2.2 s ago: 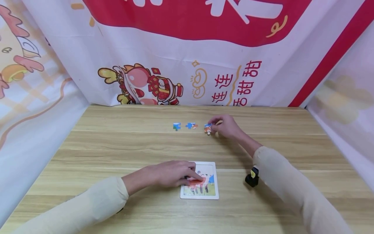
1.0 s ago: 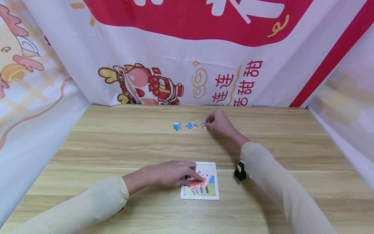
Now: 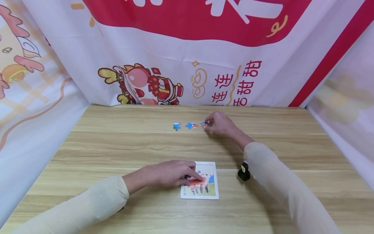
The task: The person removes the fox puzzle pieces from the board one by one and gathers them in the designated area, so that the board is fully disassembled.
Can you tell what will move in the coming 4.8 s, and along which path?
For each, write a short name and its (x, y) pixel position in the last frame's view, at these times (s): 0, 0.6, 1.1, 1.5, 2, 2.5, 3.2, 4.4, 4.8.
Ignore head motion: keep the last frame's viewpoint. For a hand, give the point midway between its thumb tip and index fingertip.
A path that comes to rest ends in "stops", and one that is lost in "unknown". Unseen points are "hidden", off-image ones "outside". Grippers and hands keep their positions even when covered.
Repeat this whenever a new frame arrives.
orange puzzle piece with dark green edge: hidden (190, 180) (190, 180) (190, 180) (190, 180) (190, 181) (191, 181) (181, 156) (177, 143)
left hand: (195, 181) (190, 176) (187, 179) (185, 179) (185, 178) (184, 179) (185, 179) (178, 153) (173, 140)
right hand: (202, 126) (207, 139) (204, 161) (202, 178) (200, 187) stops

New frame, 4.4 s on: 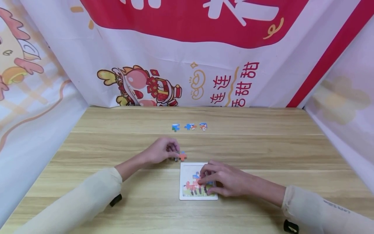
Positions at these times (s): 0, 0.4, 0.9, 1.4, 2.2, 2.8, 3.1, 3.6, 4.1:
orange puzzle piece with dark green edge: (180, 157) (176, 143) (177, 137) stops
left hand: (177, 154) (172, 141) (174, 136) (174, 136) (175, 140) (187, 163) (192, 173) (194, 176) (195, 177)
right hand: (199, 188) (198, 188) (199, 187) (199, 187) (199, 187) (205, 194) (204, 197) stops

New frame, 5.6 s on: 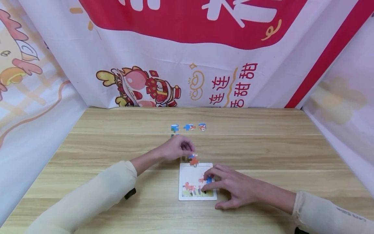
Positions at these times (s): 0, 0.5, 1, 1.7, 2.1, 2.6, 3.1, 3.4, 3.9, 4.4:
orange and blue center puzzle piece: (193, 160) (191, 142) (190, 139) stops
left hand: (190, 153) (188, 136) (188, 134) (190, 134) (189, 135) (189, 136) (190, 157) (189, 171) (193, 192) (195, 195)

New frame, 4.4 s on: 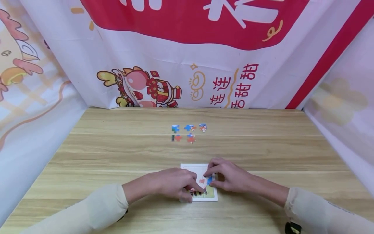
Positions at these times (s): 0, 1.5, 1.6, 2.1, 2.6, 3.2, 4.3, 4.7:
blue, white and orange puzzle piece: (207, 181) (207, 182) (207, 179) (208, 161) (206, 146) (205, 139) stops
right hand: (203, 181) (204, 177) (205, 174) (207, 157) (205, 142) (204, 135) (201, 135) (205, 137)

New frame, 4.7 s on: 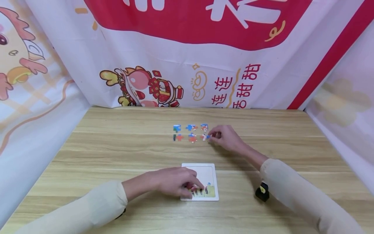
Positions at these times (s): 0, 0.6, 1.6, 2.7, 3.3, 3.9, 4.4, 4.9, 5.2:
green corner puzzle piece with orange tab: hidden (190, 191) (190, 191) (190, 190) (188, 188) (184, 170) (174, 154) (175, 151) (176, 149)
left hand: (195, 192) (188, 188) (186, 188) (187, 187) (185, 181) (182, 164) (174, 150) (173, 147) (173, 146)
right hand: (206, 137) (207, 162) (201, 193) unknown

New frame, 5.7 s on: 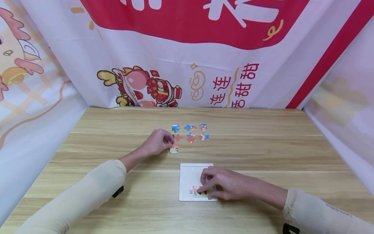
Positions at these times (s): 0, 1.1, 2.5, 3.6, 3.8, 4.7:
left hand: (171, 145) (178, 150) (193, 192) stops
right hand: (199, 194) (200, 194) (207, 196) stops

